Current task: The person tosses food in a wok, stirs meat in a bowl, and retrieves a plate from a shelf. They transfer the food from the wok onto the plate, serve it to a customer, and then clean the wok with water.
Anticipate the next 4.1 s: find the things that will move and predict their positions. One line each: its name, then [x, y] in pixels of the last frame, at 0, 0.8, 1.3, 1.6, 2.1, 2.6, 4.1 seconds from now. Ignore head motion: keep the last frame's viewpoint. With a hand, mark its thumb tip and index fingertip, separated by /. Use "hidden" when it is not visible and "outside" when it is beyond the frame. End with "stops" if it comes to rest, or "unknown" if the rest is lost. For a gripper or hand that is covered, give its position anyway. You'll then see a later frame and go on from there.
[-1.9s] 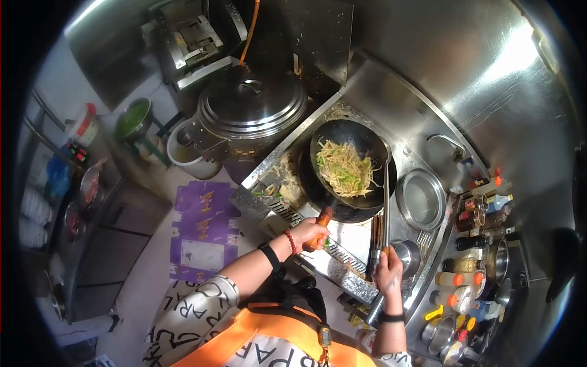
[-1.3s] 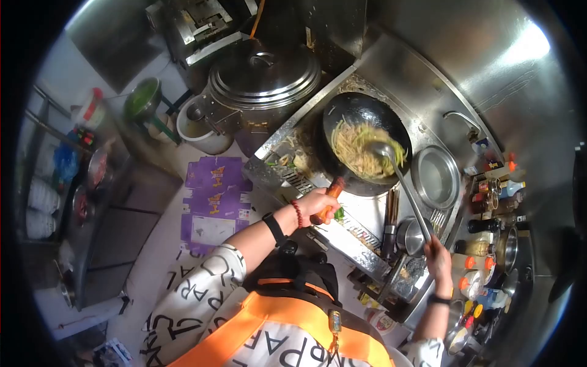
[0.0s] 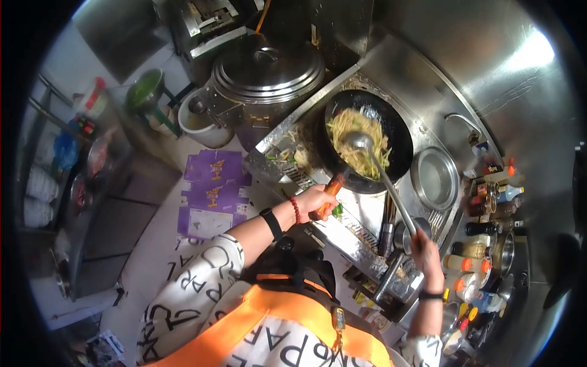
long steel ladle with wooden grip: [389, 186] [372, 174] [382, 178] [386, 223] [417, 185] [376, 181] hidden
left hand: [337, 201]/[334, 200] [347, 200]/[342, 197] [347, 201]/[342, 197] [320, 216]/[321, 208] [335, 209]/[333, 212] [299, 199]/[298, 204] [109, 248]/[108, 249]
right hand: [413, 242]/[415, 235] [390, 241]/[397, 227] [380, 235]/[382, 228] [418, 283]/[414, 279] [421, 259]/[424, 250] [387, 235]/[393, 225] [115, 184]/[119, 182]

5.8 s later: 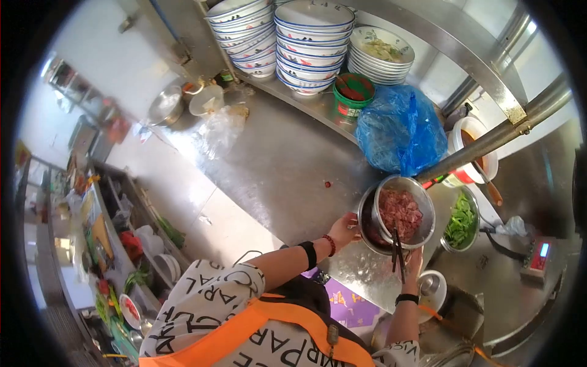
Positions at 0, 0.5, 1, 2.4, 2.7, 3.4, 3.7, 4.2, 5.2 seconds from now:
left hand: [360, 226]/[359, 218] [281, 253]/[281, 246] [243, 331]/[254, 321] unknown
right hand: [416, 251]/[421, 242] [415, 249]/[417, 250] [318, 259]/[319, 252] unknown

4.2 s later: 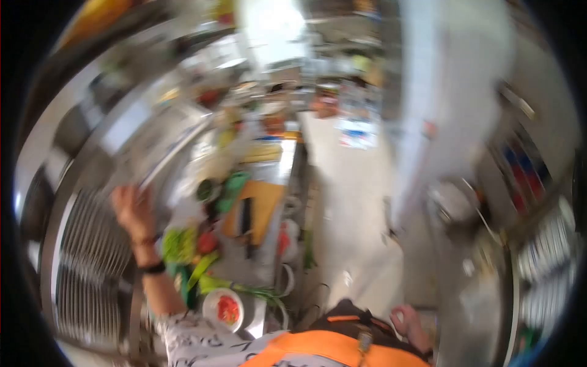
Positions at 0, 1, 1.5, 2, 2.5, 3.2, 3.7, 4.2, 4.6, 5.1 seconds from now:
square white plate with blue pattern: [165, 147] outside [463, 356] outside stops
left hand: [136, 192]/[131, 190] outside [432, 363]/[441, 360] outside unknown
right hand: [391, 317]/[393, 312] outside outside outside outside unknown

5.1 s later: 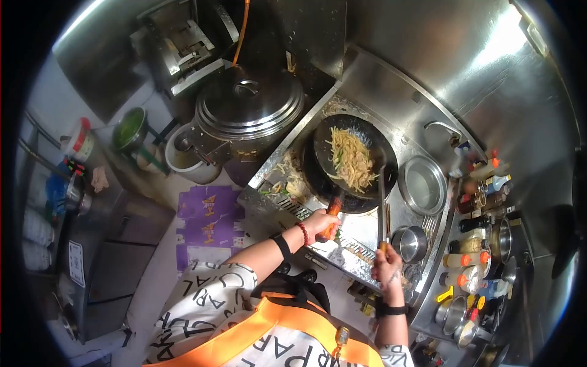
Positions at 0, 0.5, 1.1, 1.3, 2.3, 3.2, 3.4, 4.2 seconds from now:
long steel ladle with wooden grip: [382, 211] [383, 196] [356, 192] [393, 220] [375, 236] [384, 208] [392, 215] [369, 230]
left hand: [341, 221]/[337, 222] [324, 227]/[322, 229] [335, 220]/[333, 221] [334, 221]/[331, 221] [308, 237]/[308, 234] [330, 220]/[327, 218] [330, 221]/[328, 219] [314, 234]/[314, 228]
right hand: [383, 257]/[388, 246] [411, 249]/[415, 236] [379, 253]/[383, 239] [424, 277]/[425, 260] [414, 295]/[409, 292] [416, 270]/[420, 252] [416, 270]/[420, 252] [402, 287]/[400, 285]

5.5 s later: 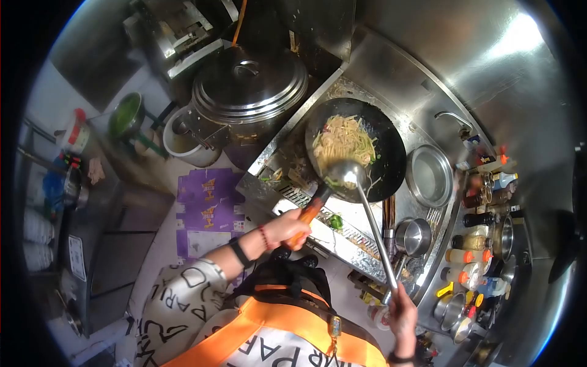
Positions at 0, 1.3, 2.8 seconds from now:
black wok with wooden handle: [355, 150] [367, 145] [485, 251]
long steel ladle with wooden grip: [373, 225] [367, 192] [367, 192]
left hand: [313, 229]/[314, 220] [332, 209]/[327, 209] unknown
right hand: [398, 292]/[401, 281] [373, 302]/[378, 296] [381, 313]/[383, 308]

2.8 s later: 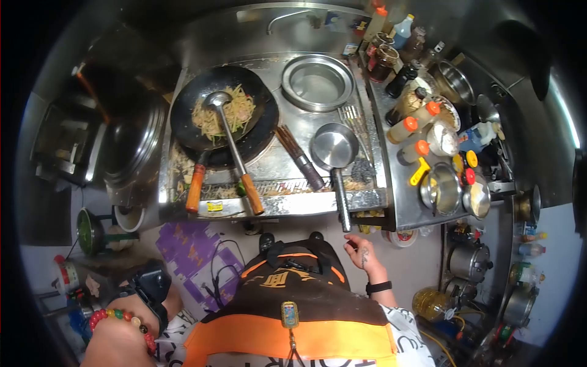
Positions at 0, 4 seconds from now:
right hand: [347, 245]/[347, 237] [353, 270]/[354, 263]

